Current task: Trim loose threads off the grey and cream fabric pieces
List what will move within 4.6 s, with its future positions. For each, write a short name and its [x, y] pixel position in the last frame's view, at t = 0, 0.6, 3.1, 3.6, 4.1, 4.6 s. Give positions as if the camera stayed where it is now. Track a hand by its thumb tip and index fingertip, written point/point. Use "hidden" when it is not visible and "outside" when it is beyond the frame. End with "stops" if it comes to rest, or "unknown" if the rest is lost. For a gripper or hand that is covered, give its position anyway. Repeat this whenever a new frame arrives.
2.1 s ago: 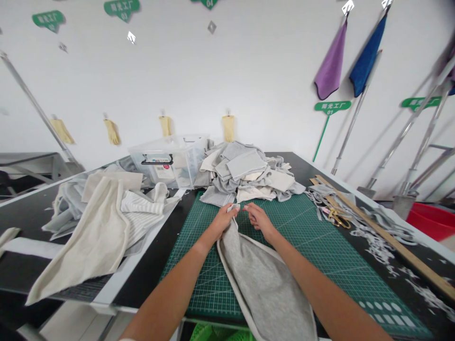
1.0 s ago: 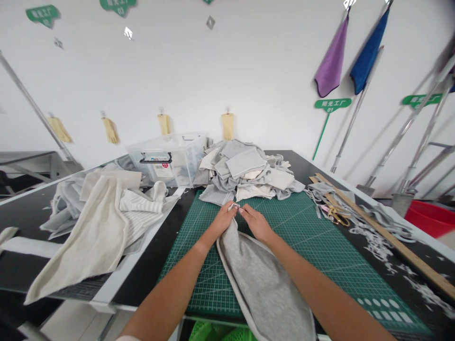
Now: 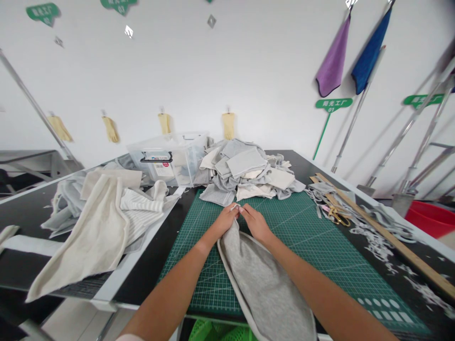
grey fabric piece with cream edging: [263, 280] [264, 279] [269, 262] [271, 262] [270, 267] [268, 263]
small blue thread snips: [241, 208] [243, 210] [302, 270] [283, 230] [319, 290] [305, 252]
left hand: [239, 206]/[237, 215] [240, 206]/[240, 214] [222, 207]/[224, 205] [225, 212]/[226, 206] [227, 213]/[226, 204] [224, 209]/[227, 210]
right hand: [242, 209]/[241, 217] [246, 205]/[246, 216] [298, 274]/[303, 288] [283, 228]/[287, 227] [310, 288]/[318, 302] [301, 249]/[306, 252]

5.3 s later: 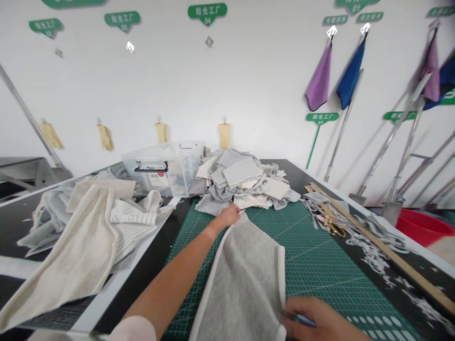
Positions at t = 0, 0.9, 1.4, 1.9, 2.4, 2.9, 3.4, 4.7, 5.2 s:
grey fabric piece with cream edging: [247, 281] [235, 274] [231, 283] [235, 272] [239, 271] stops
small blue thread snips: [300, 319] [279, 314] [277, 329] [259, 340] [280, 224] [283, 221] [285, 218] [282, 220] [274, 223]
left hand: [238, 216]/[240, 213] [230, 225]/[234, 222] [213, 255]/[212, 253] [230, 230]/[238, 229] [259, 227]/[260, 223] [262, 224]/[262, 227] [265, 223]/[265, 228] [269, 219]/[269, 220] [267, 217]/[268, 220]
right hand: [286, 319]/[287, 324] [266, 314]/[262, 311] [276, 334]/[260, 316] outside/[243, 331] [275, 228]/[271, 222] [275, 223]/[275, 225] [275, 218]/[275, 221] [274, 219]/[274, 223] [273, 216]/[274, 226]

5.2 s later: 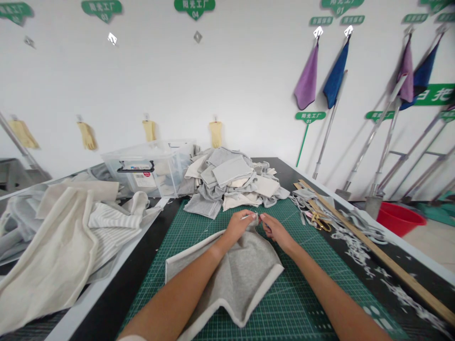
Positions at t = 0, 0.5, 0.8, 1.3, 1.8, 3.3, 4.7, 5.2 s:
grey fabric piece with cream edging: [227, 270] [228, 271] [228, 270] [228, 271] [228, 271] [228, 271] [254, 269] [256, 267]
small blue thread snips: [262, 221] [259, 218] [259, 218] [258, 219] [259, 220] [262, 219] hidden [292, 218]
left hand: [255, 215]/[257, 218] [253, 213]/[255, 216] [254, 215]/[256, 216] [254, 216]/[255, 218] [255, 216]/[255, 219] [254, 216]/[255, 218] [199, 228]/[206, 226] [214, 227]/[223, 225]

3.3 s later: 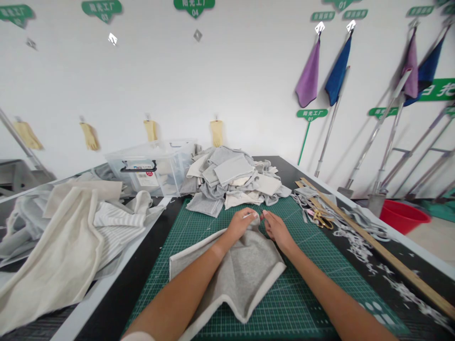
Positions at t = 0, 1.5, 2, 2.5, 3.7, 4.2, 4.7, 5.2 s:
grey fabric piece with cream edging: [231, 268] [256, 267] [258, 264] [251, 265] [248, 268] stops
small blue thread snips: [264, 217] hidden [294, 216] [238, 215] [226, 226] stops
left hand: [256, 214]/[257, 217] [202, 227]/[208, 225] [216, 225]/[225, 223] unknown

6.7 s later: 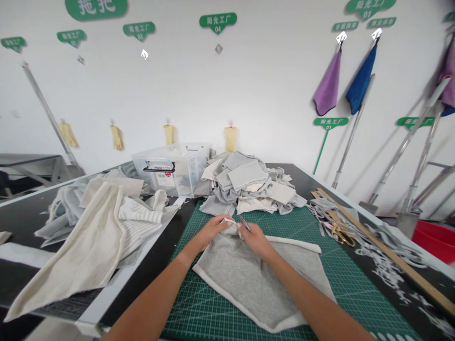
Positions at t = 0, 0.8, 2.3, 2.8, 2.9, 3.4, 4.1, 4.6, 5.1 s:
left hand: [232, 224]/[235, 222] [232, 223]/[236, 223] [238, 229]/[239, 232] [236, 224]/[237, 232] stops
right hand: [239, 224]/[243, 235] [237, 225]/[243, 236] [240, 223]/[237, 225] [240, 222]/[238, 225] [240, 221]/[239, 226] [240, 221]/[240, 233] stops

